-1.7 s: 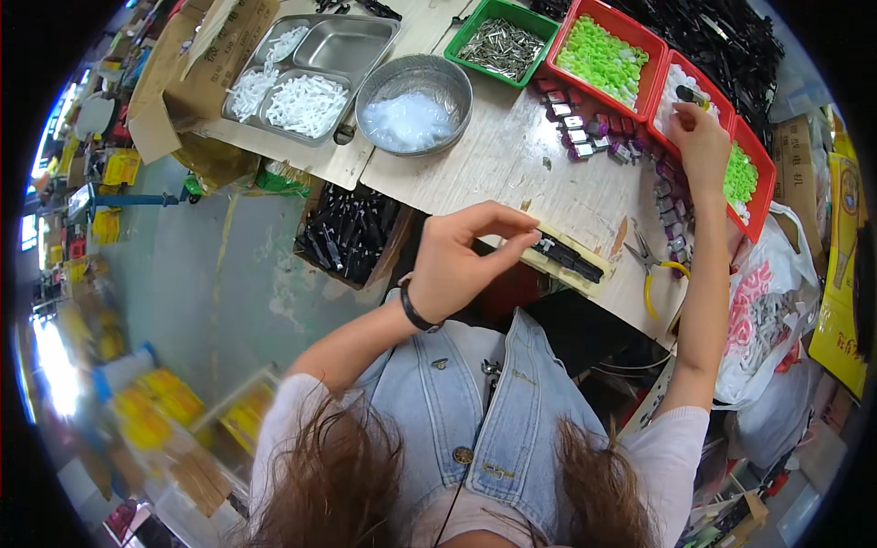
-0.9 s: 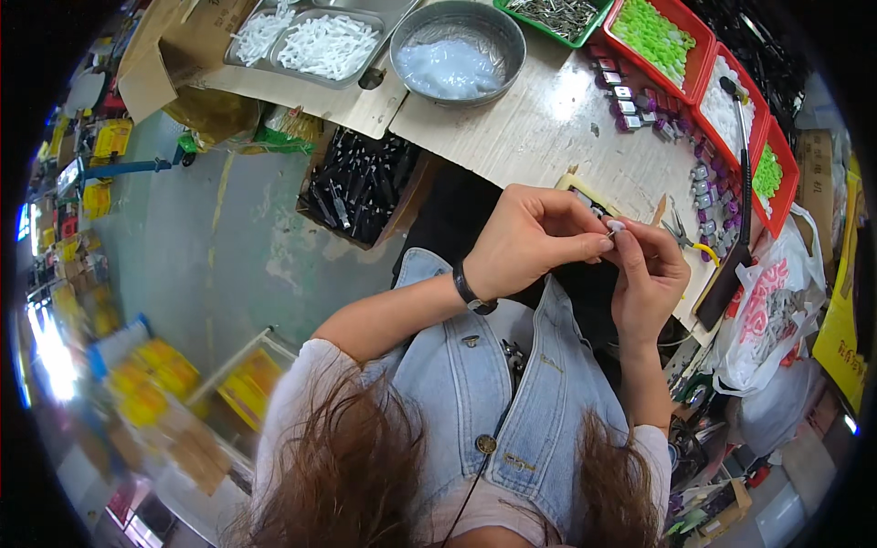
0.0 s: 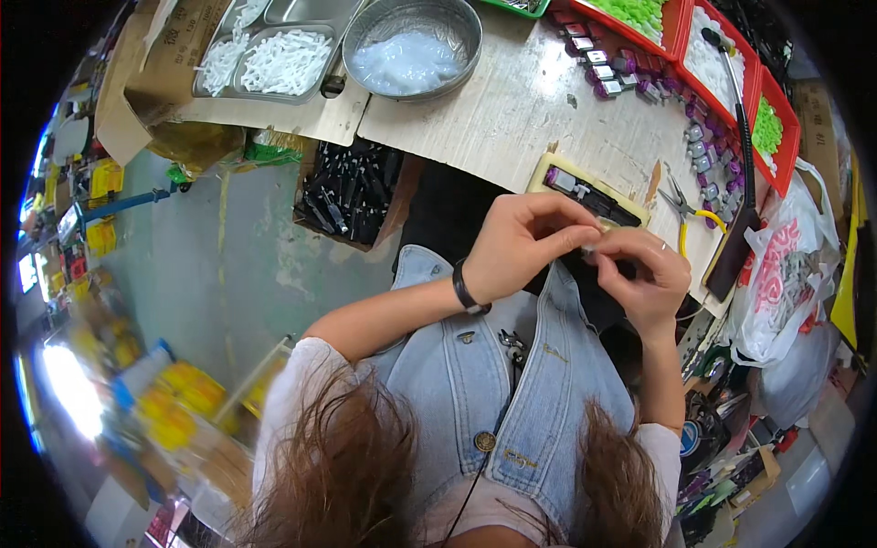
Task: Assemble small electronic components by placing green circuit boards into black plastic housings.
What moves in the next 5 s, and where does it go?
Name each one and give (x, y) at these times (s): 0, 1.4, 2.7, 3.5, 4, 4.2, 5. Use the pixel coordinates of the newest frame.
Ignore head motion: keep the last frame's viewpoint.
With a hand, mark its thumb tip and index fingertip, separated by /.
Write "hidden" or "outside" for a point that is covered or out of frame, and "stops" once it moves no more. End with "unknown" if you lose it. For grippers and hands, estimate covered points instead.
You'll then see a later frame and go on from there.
small white plastic piece: (589, 249) hidden hidden hidden (578, 195) (578, 195) hidden
left hand: (587, 234)/(593, 223) (585, 218)/(586, 208) (599, 243)/(621, 231) (558, 232)/(594, 196) outside outside (295, 48)/(292, 42)
right hand: (601, 246)/(606, 235) (756, 134)/(758, 133) (621, 252)/(632, 238) (610, 209)/(612, 198) (599, 212)/(609, 211) (599, 227)/(611, 204) (787, 255)/(789, 256)

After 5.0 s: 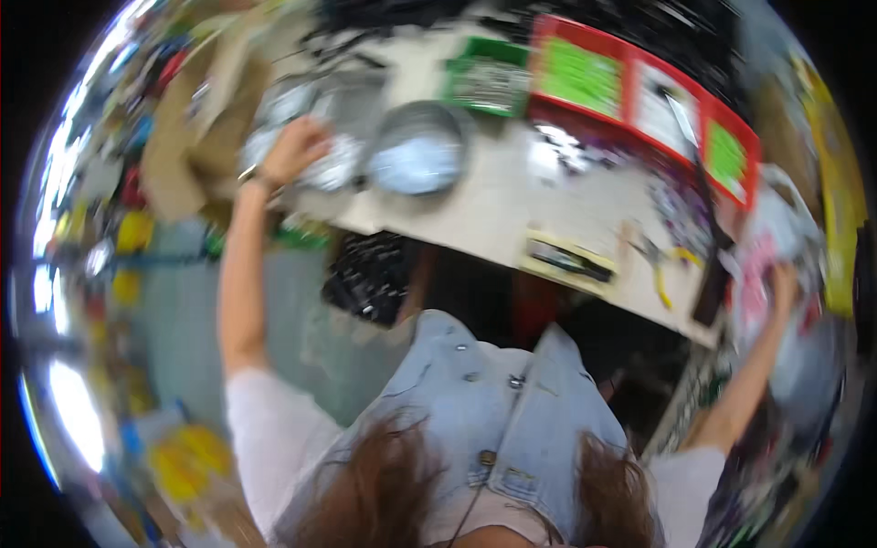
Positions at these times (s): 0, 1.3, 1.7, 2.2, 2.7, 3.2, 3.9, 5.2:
small hammer with black handle: (696, 162) (696, 162) (696, 162) (696, 162) (696, 162) (696, 162) (696, 162) (632, 323)
thin white plastic lever: hidden (490, 213) (524, 254) (558, 260) hidden hidden hidden hidden
small gray-white cylinder: hidden (561, 243) (543, 258) (593, 268) (591, 269) (596, 275) (596, 275) hidden
left hand: (318, 157)/(315, 150) (467, 208)/(473, 200) (517, 244)/(523, 238) (566, 268)/(560, 251) (557, 283)/(575, 266) (574, 284)/(574, 271) (568, 266)/(583, 237) (556, 268)/(570, 251)
right hand: (775, 257)/(777, 257) (576, 253)/(572, 228) (569, 264)/(570, 249) (609, 272)/(608, 266) (607, 268)/(625, 259) (673, 55)/(684, 53) (622, 270)/(617, 250) (629, 329)/(639, 335)

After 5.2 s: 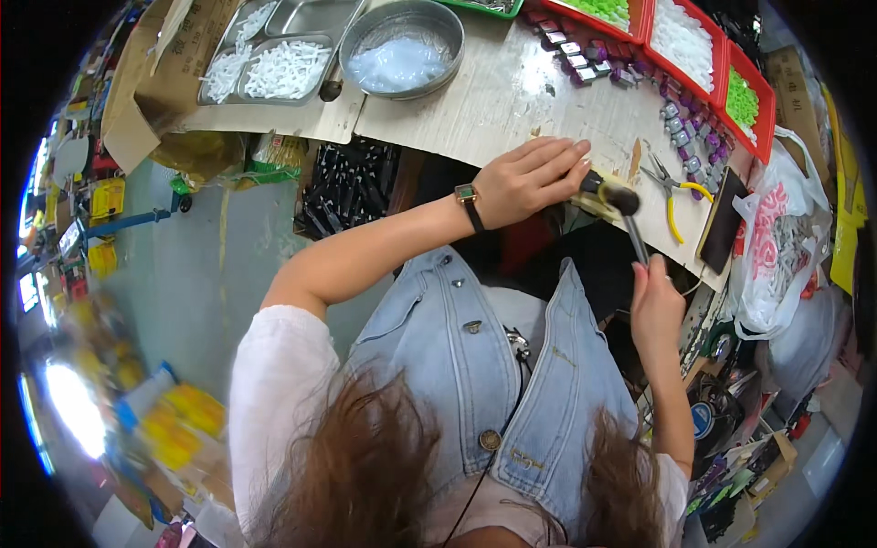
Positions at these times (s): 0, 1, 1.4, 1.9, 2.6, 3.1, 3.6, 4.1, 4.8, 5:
small hammer with black handle: (643, 256) (710, 77) (711, 85) stops
yellow-handled pliers: (670, 186) (670, 186) (690, 189) (540, 158) (463, 106) (661, 163) (670, 176) stops
black plastic housing: (586, 185) (586, 185) (491, 145) (473, 171) (345, 202) hidden hidden hidden hidden hidden
black plastic cover: (586, 179) (586, 179) (491, 144) (474, 167) (347, 199) hidden hidden hidden hidden hidden
black plastic housing: hidden hidden hidden hidden hidden hidden hidden (600, 183) (570, 173) (570, 173)
purple and silver cap: hidden hidden hidden hidden hidden hidden (623, 89) (662, 185) (663, 198) (668, 169)
left hand: (564, 183)/(583, 164) (628, 217)/(634, 198) (482, 129)/(508, 133) (494, 163)/(489, 139) (358, 193)/(357, 181) outside (513, 54)/(528, 40) (576, 197)/(591, 183) outside (459, 2)/outside
right hand: (640, 262)/(650, 271) (712, 83)/(721, 70) (674, 206)/(688, 176) (554, 166)/(556, 148) (488, 121)/(489, 103) (650, 174)/(664, 135) (628, 105)/(628, 86) (657, 190)/(657, 176) (639, 210)/(649, 191) (640, 191)/(650, 168)

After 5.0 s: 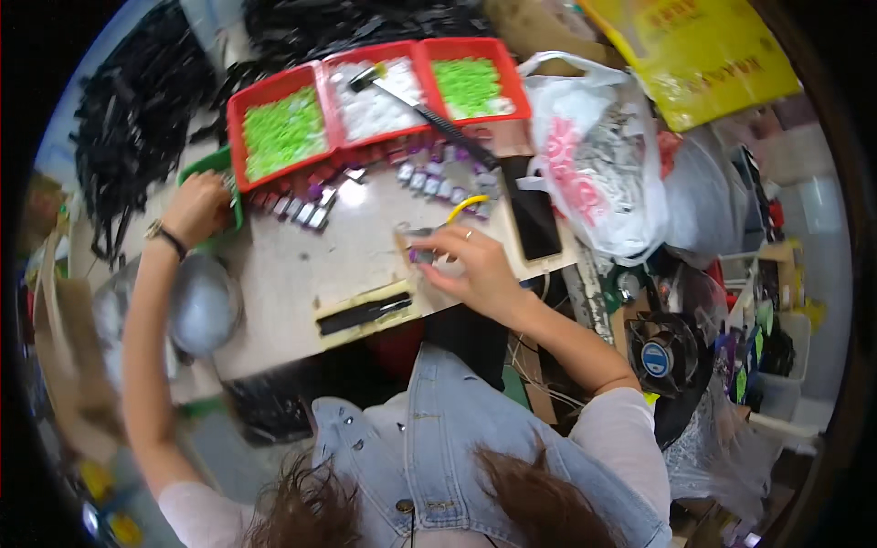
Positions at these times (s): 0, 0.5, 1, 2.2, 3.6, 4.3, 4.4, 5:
purple and silver cap: (417, 255) (328, 317) stops
small white plastic piece: hidden hidden hidden (342, 338) (343, 321) stops
left hand: (219, 215)/(218, 209) (225, 192)/(223, 190) (227, 282)/(225, 274) (350, 350)/(350, 338) (368, 345)/(363, 336) (333, 350)/(323, 338) (334, 340)/(328, 330) (340, 348)/(340, 339)
right hand: (427, 273)/(420, 249) (344, 316)/(325, 304) (341, 209)/(322, 193) (369, 324)/(354, 308) (377, 303)/(370, 298) (374, 97)/(372, 84) (377, 91)/(376, 81) (360, 325)/(352, 313)

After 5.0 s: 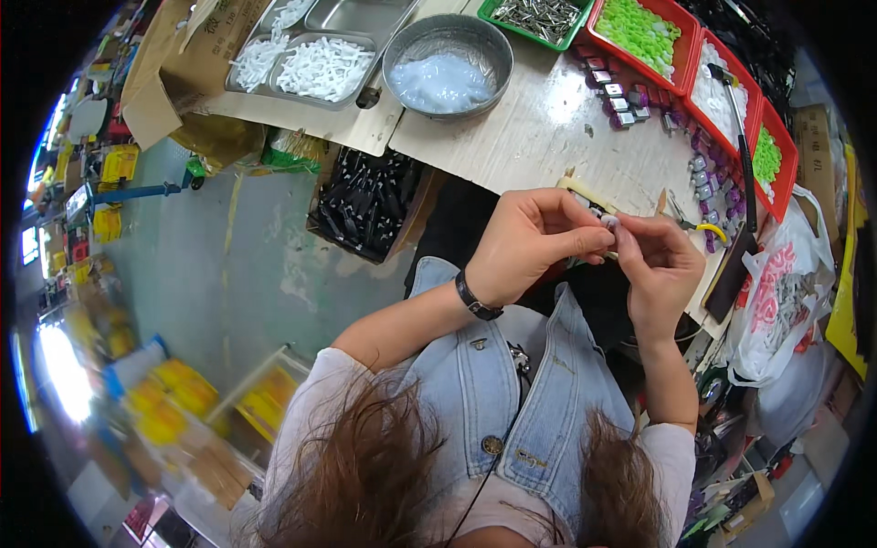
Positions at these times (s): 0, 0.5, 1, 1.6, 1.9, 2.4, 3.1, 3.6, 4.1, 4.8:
small green component: hidden hidden hidden hidden (731, 164) (649, 248) (609, 277) (621, 239) (607, 234) (612, 224)
small white plastic piece: (610, 222) (599, 248) (602, 213) hidden hidden hidden (604, 221) hidden hidden hidden
left hand: (600, 236)/(600, 229) (584, 246)/(585, 241) (579, 246)/(584, 241) (583, 238)/(589, 232) (626, 263)/(627, 254) (637, 260)/(638, 253) (600, 266)/(609, 250) (586, 256)/(597, 224) (589, 232)/(597, 219) (597, 230)/(604, 218)
right hand: (617, 233)/(621, 218) (606, 247)/(611, 235) (612, 235)/(616, 219) (758, 152)/(763, 150) (738, 172)/(735, 165) (647, 254)/(655, 239) (617, 285)/(624, 274) (631, 246)/(634, 237) (617, 241)/(620, 234) (625, 234)/(631, 224)

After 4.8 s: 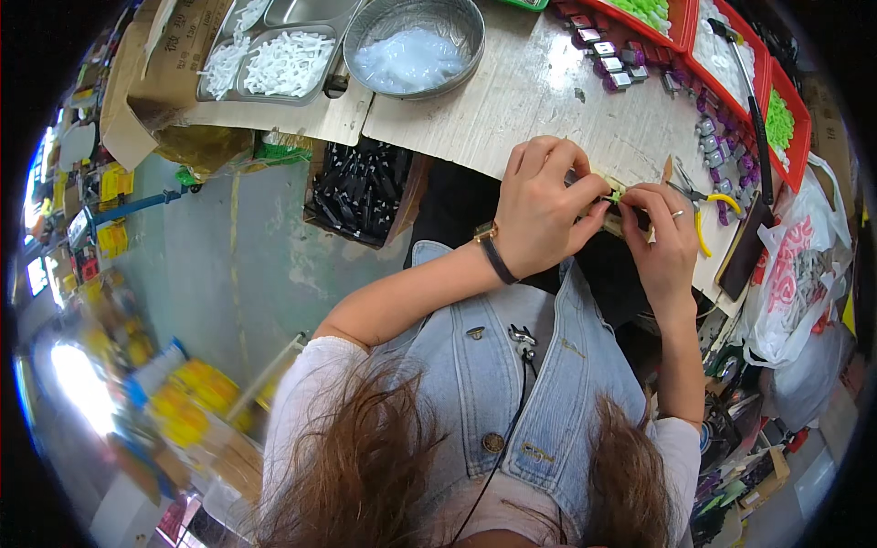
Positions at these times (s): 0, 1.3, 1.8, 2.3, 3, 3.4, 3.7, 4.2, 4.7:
small green component: (614, 197) hidden hidden (600, 199) (620, 204) (628, 211) (613, 219) (615, 205) (603, 201)
left hand: (597, 205)/(604, 192) (594, 206)/(600, 196) (588, 198)/(597, 192) (573, 207)/(585, 195) (577, 215)/(596, 201) (608, 227)/(626, 195) (603, 232)/(613, 202) (589, 227)/(604, 194) (569, 230)/(601, 198)
right hand: (629, 208)/(635, 198) (623, 210)/(628, 204) (620, 211)/(626, 200) (614, 203)/(619, 194) (630, 217)/(635, 202) (634, 223)/(642, 209) (624, 230)/(630, 218) (631, 211)/(632, 198) (622, 211)/(627, 187)

